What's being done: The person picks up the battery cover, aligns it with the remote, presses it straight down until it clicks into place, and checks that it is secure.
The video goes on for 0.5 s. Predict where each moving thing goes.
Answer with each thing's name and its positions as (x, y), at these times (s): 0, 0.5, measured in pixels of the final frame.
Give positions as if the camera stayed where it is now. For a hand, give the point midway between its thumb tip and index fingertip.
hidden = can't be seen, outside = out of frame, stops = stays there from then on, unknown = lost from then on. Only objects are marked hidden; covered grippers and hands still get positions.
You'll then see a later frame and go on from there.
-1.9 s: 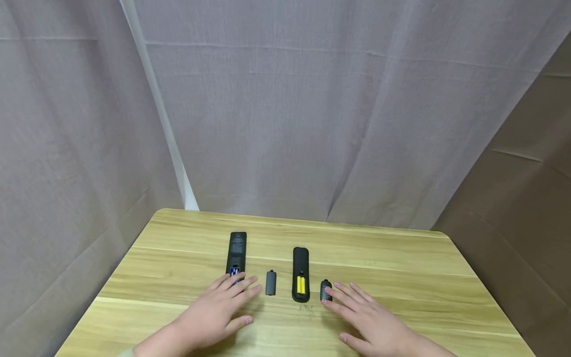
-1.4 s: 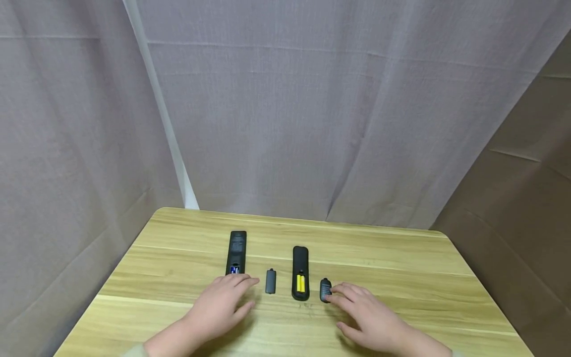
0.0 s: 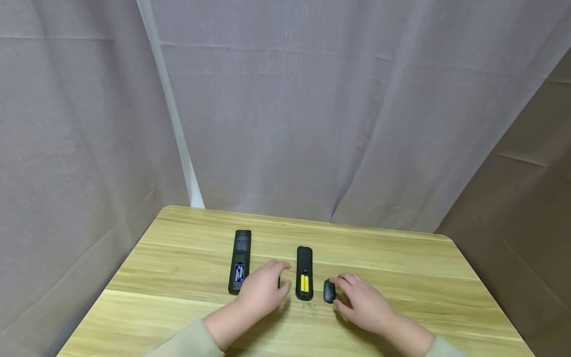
left hand: (300, 272) (309, 264)

